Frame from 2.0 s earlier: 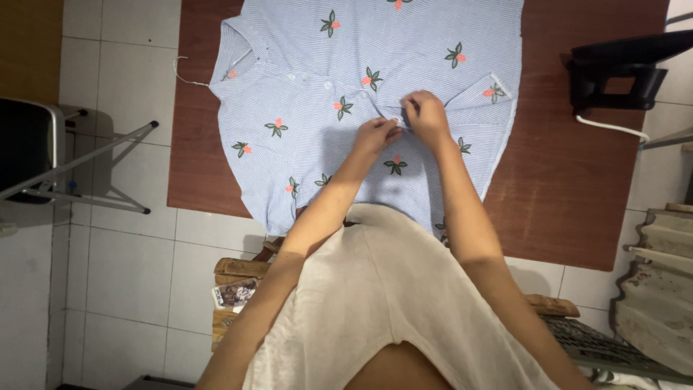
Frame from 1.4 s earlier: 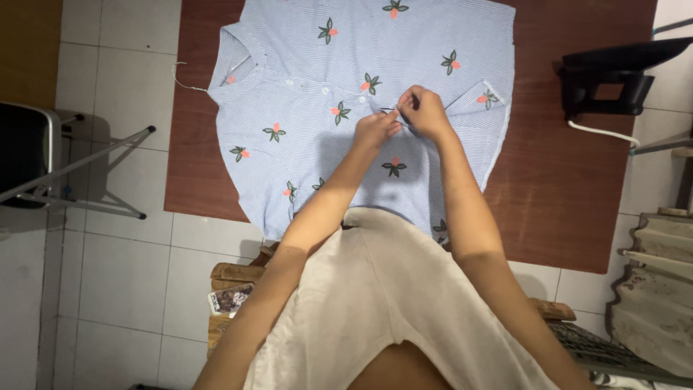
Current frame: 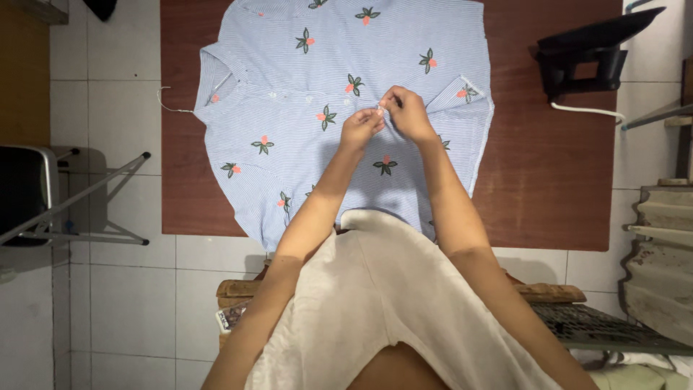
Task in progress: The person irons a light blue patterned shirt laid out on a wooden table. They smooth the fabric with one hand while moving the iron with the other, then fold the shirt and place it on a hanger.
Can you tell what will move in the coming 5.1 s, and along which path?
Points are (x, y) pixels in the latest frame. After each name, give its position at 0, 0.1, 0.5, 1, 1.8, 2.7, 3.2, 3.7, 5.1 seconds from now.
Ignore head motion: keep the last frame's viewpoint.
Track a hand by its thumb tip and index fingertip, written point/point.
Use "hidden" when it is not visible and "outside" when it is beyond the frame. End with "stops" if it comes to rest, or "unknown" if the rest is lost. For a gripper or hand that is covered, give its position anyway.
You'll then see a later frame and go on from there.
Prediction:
left hand: (380, 111)/(379, 113) (380, 112)/(379, 112) (374, 111)/(374, 113) (419, 135)/(420, 140) (415, 132)/(417, 133) (414, 127)/(415, 127) (412, 125)/(411, 125) (413, 125)/(411, 126) (230, 107)/(232, 114)
right hand: (383, 101)/(384, 103) (383, 102)/(383, 104) (405, 125)/(410, 113) (431, 142)/(430, 142) (425, 118)/(425, 120) (426, 121)/(424, 121) (420, 121)/(422, 123) (422, 117)/(421, 118) (431, 127)/(433, 127)

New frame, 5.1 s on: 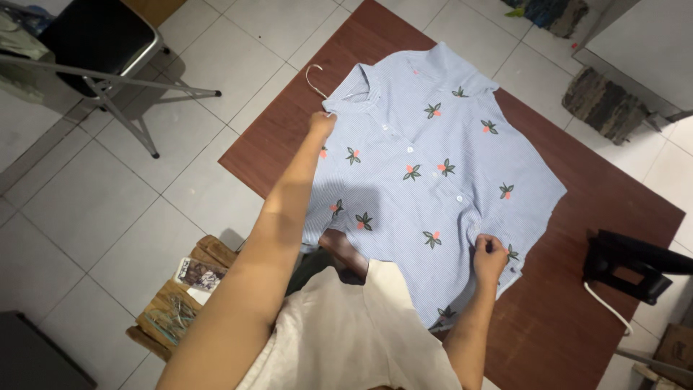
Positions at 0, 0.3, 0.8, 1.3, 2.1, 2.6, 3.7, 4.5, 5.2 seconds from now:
light blue patterned shirt: (424, 179) (427, 177) (378, 131) (130, 91) (32, 153) (105, 129) (16, 83) outside outside
white wire hanger: (319, 91) (322, 81) hidden hidden outside outside outside outside outside
left hand: (339, 112)/(334, 118) (343, 102)/(341, 100) (284, 27)/(281, 16) outside outside (39, 111)/(34, 106) outside outside outside
right hand: (481, 235)/(481, 236) (482, 234)/(483, 236) (468, 212)/(466, 212) (338, 91)/(336, 85) (57, 64)/(52, 59) (64, 59)/(69, 54) outside outside outside

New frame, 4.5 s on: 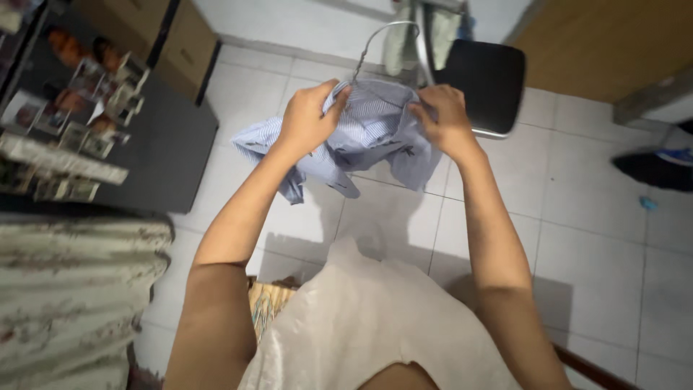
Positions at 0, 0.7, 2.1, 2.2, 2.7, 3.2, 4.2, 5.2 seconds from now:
light blue patterned shirt: (357, 139) (281, 126) (115, 33) (101, 15) outside (108, 24) (74, 4) (93, 10)
white wire hanger: (362, 62) (247, 31) outside outside outside outside outside outside
left hand: (350, 91)/(342, 97) (249, 51)/(250, 58) outside outside outside outside (9, 18)/(11, 17) (17, 16)/(14, 27)
right hand: (408, 107)/(415, 94) (326, 106)/(320, 92) (271, 15)/(269, 11) (272, 7)/(271, 5) outside outside outside outside

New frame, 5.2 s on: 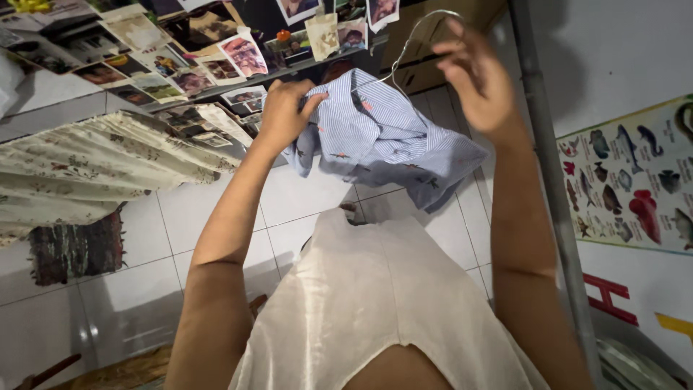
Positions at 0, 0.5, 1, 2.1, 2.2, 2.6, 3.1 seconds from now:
light blue patterned shirt: (384, 141) (372, 139) (392, 124) (416, 75) (416, 74) (419, 74) (423, 90)
white wire hanger: (395, 67) (390, 69) (395, 71) outside outside outside (444, 12)
left hand: (327, 99)/(313, 97) (303, 106)/(290, 99) (370, 108)/(373, 84) outside (443, 0)/(447, 0) (437, 10)/(444, 2) (430, 35)/(431, 15)
right hand: (448, 68)/(453, 29) (426, 38)/(420, 40) (408, 64)/(409, 56) (608, 162)/(597, 162) (604, 164)/(596, 162) (585, 151)/(580, 147) (599, 155)/(591, 152)

